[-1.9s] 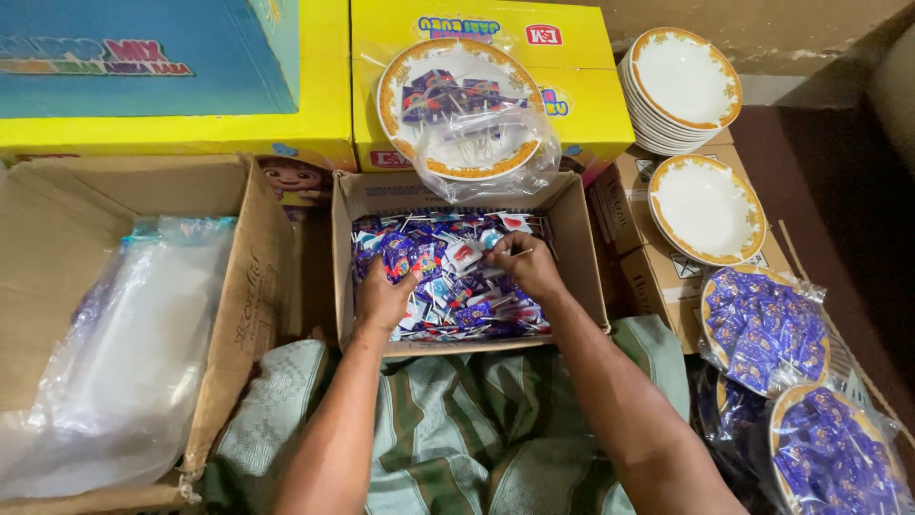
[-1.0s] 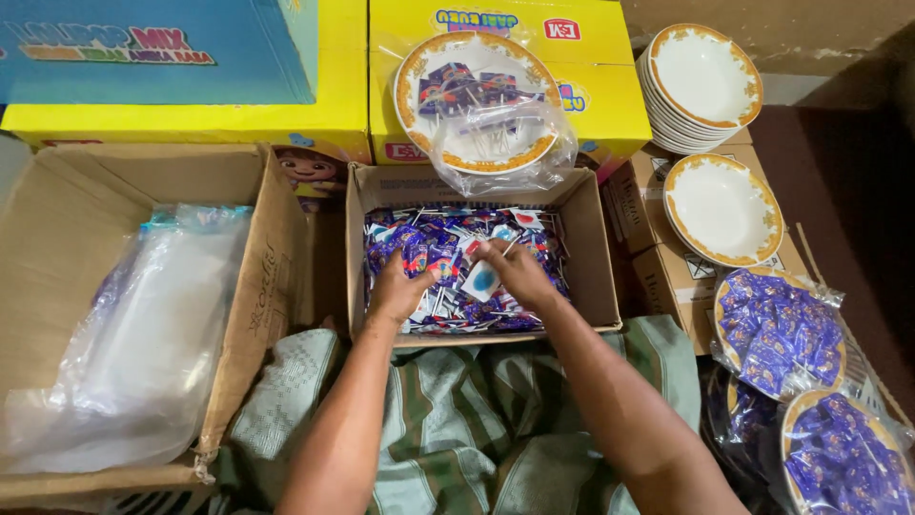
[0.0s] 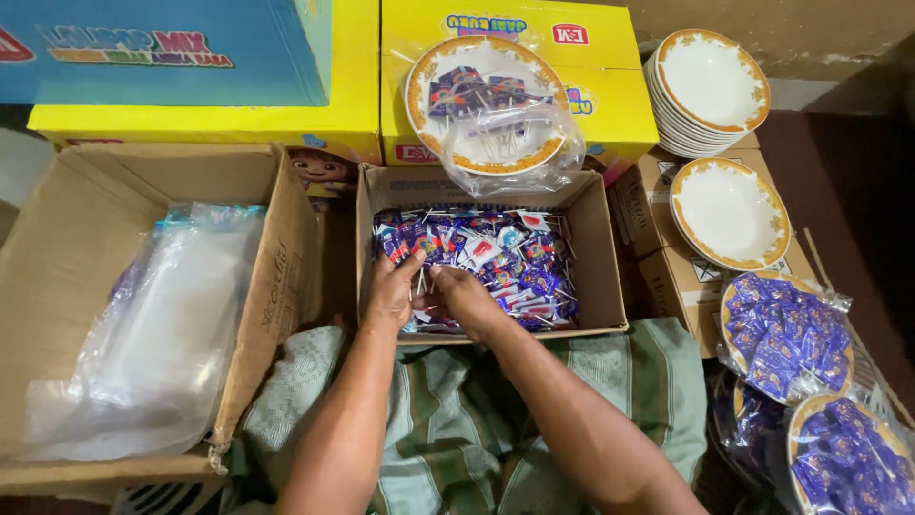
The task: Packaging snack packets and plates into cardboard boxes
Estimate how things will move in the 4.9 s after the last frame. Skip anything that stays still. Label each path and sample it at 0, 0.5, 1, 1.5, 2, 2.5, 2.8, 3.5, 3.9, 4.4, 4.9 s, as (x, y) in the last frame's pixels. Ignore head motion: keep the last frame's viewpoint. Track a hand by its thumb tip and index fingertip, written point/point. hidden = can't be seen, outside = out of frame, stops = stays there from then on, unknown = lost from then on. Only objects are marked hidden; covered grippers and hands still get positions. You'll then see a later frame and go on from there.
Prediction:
bunch of purple-wrapped lollipops: (415, 245) (419, 244) (436, 257) (453, 261) (525, 215) (497, 102) (489, 104) (489, 104) (489, 104) hidden hidden
bunch of purple-wrapped lollipops: hidden hidden hidden hidden hidden hidden hidden hidden hidden (426, 260) (407, 260)
left hand: (429, 248)/(417, 243) (426, 251)/(417, 240) (439, 262)/(423, 237) (450, 270)/(442, 248) (443, 185)/(419, 161) (471, 132)/(454, 132) (475, 149)/(457, 142) (407, 252)/(403, 260) (421, 260)/(413, 266) (423, 266)/(426, 265) (397, 259)/(400, 253)
right hand: (429, 269)/(418, 281) (408, 274)/(411, 291) (464, 290)/(466, 304) (465, 293)/(469, 308) (546, 239)/(544, 266) (497, 126)/(487, 138) (502, 146)/(505, 132) (443, 290)/(456, 269) (475, 260)/(484, 254) (449, 304)/(440, 274) (481, 263)/(474, 251)

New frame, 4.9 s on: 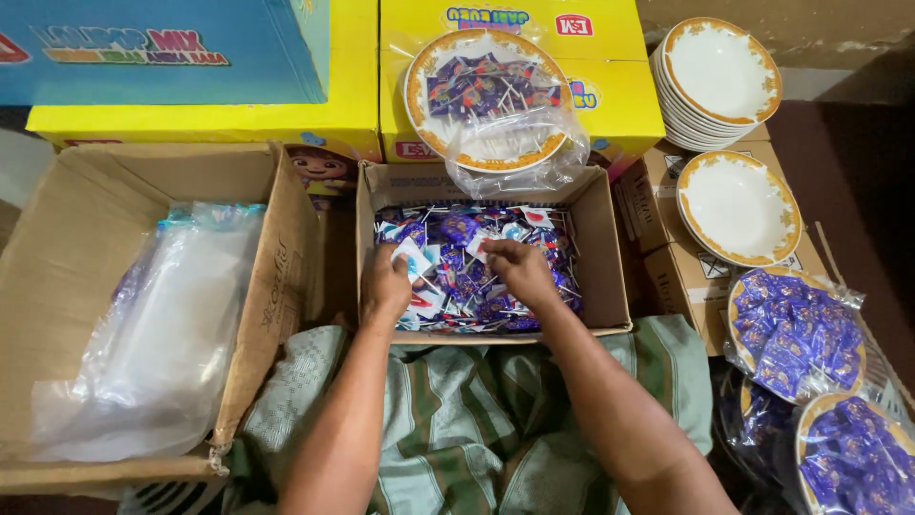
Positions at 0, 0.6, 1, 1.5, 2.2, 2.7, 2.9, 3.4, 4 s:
bunch of purple-wrapped lollipops: (410, 257) (407, 253) (409, 256) (418, 255) (405, 242) (400, 242) (401, 241) stops
left hand: (400, 256)/(403, 250) (412, 263)/(398, 250) (415, 266)/(404, 257) (430, 258)/(421, 258) (405, 244)/(399, 245) stops
right hand: (485, 260)/(478, 247) (460, 302)/(467, 298) (477, 259)/(473, 261) (460, 273)/(463, 265) (437, 251)/(432, 253) (457, 285)/(460, 291) (455, 263)/(462, 261) (426, 249)/(432, 245) (453, 283)/(456, 284)

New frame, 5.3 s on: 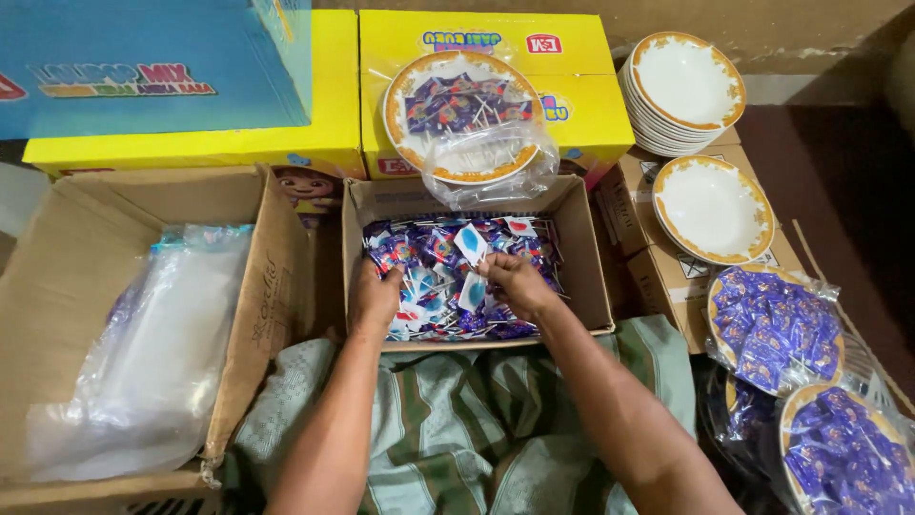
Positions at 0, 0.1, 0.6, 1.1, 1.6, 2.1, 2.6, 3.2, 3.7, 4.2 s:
bunch of purple-wrapped lollipops: (390, 253) (394, 253) (408, 257) (406, 258) (410, 257) (410, 250) (404, 253) (453, 275) (506, 177) (468, 110)
left hand: (395, 260)/(390, 261) (410, 268)/(396, 260) (412, 269)/(402, 265) (411, 266)/(401, 258) (407, 269)/(397, 264) (401, 268)/(392, 262) (406, 257)/(396, 252) (441, 275)/(429, 265) (451, 167)/(429, 155) (446, 163)/(430, 160)
right hand: (477, 268)/(479, 272) (473, 268)/(477, 275) (458, 285)/(463, 291) (491, 264)/(487, 273) (469, 265)/(461, 264) (436, 279)/(432, 283) (416, 275)/(413, 281) (471, 304)/(471, 313) (524, 194)/(526, 208) (469, 165)/(469, 173)

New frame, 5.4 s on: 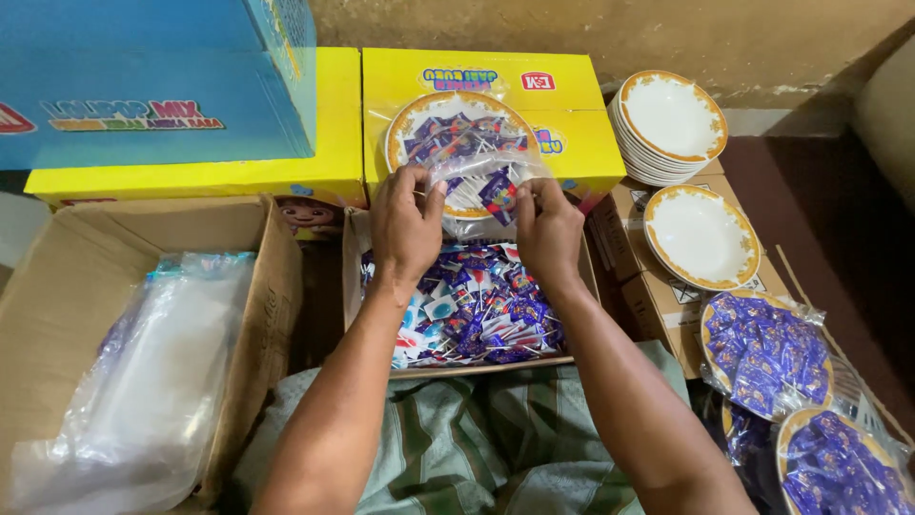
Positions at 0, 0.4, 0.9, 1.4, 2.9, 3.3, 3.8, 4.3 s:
bunch of purple-wrapped lollipops: hidden hidden hidden hidden (389, 279) (400, 285) (417, 303) (393, 285)
left hand: (443, 182)/(429, 182) (445, 190)/(429, 186) (399, 248)/(388, 241) (395, 288)/(394, 292) (400, 290)/(394, 288) (410, 299)/(402, 291) (413, 303)/(412, 296) (408, 288)/(400, 283)
right hand: (519, 192)/(519, 194) (484, 197)/(477, 187) (471, 227)/(461, 214) (447, 318)/(448, 318) (459, 299)/(462, 310) (476, 276)/(479, 295) (429, 307)/(441, 301) (396, 266)/(413, 284)

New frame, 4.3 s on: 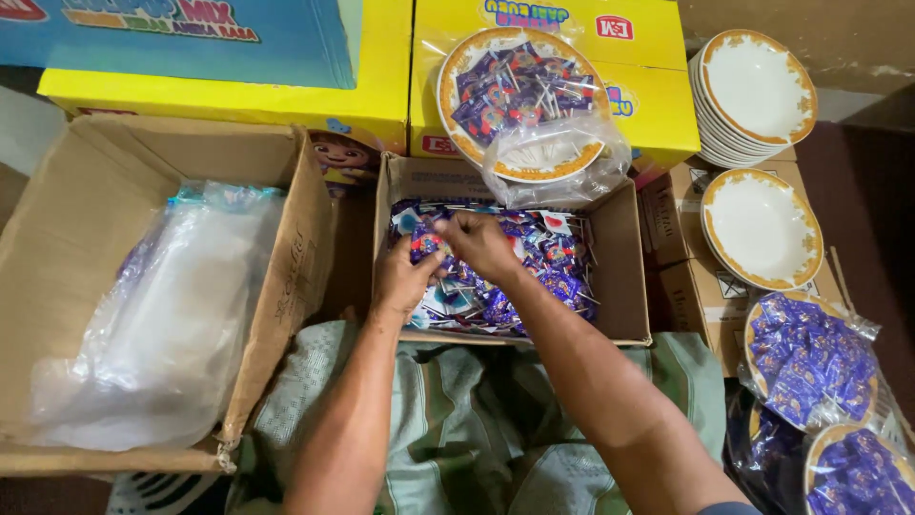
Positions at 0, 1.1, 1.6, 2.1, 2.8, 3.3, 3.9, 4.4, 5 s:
bunch of purple-wrapped lollipops: (427, 245) (427, 246) (429, 237) (417, 233) (424, 235) (427, 236) (411, 230) (464, 240) (498, 233)
left hand: (442, 250)/(434, 243) (434, 252)/(428, 247) (437, 245)/(429, 240) (422, 238)/(409, 230) (431, 241)/(420, 236) (424, 236)/(412, 231) (423, 230)/(410, 227) (449, 247)/(445, 250) (505, 241)/(489, 234)
right hand: (434, 225)/(449, 246) (479, 296)/(485, 298) (463, 266)/(459, 271) (465, 297)/(461, 297) (480, 255)/(490, 251) (442, 266)/(456, 248) (458, 281)/(459, 276) (487, 249)/(496, 246) (506, 263)/(494, 278)

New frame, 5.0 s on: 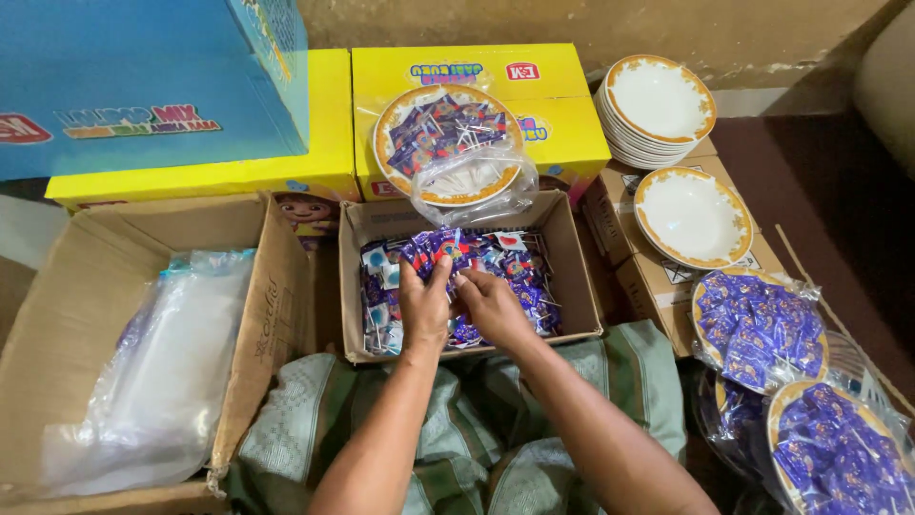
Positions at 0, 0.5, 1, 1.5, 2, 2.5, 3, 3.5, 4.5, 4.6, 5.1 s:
bunch of purple-wrapped lollipops: (436, 252) (494, 216) (460, 137) (439, 144) (439, 144) (439, 144) hidden hidden hidden hidden hidden
left hand: (445, 258)/(432, 255) (441, 210)/(411, 212) (431, 184)/(419, 174) (428, 189)/(417, 177) (406, 202)/(395, 191) (381, 277)/(388, 278) (383, 276)/(390, 281) (388, 278)/(394, 284) (372, 276)/(380, 275) (372, 278)/(382, 280) (391, 280)/(397, 289)
right hand: (455, 280)/(448, 295) (506, 242)/(501, 258) (457, 155)/(455, 164) (445, 204)/(447, 186) (438, 211)/(430, 184) (451, 297)/(447, 294) (449, 324)/(460, 313) (475, 280)/(472, 244) (445, 292)/(441, 289) (432, 298)/(432, 291) (461, 304)/(467, 302)

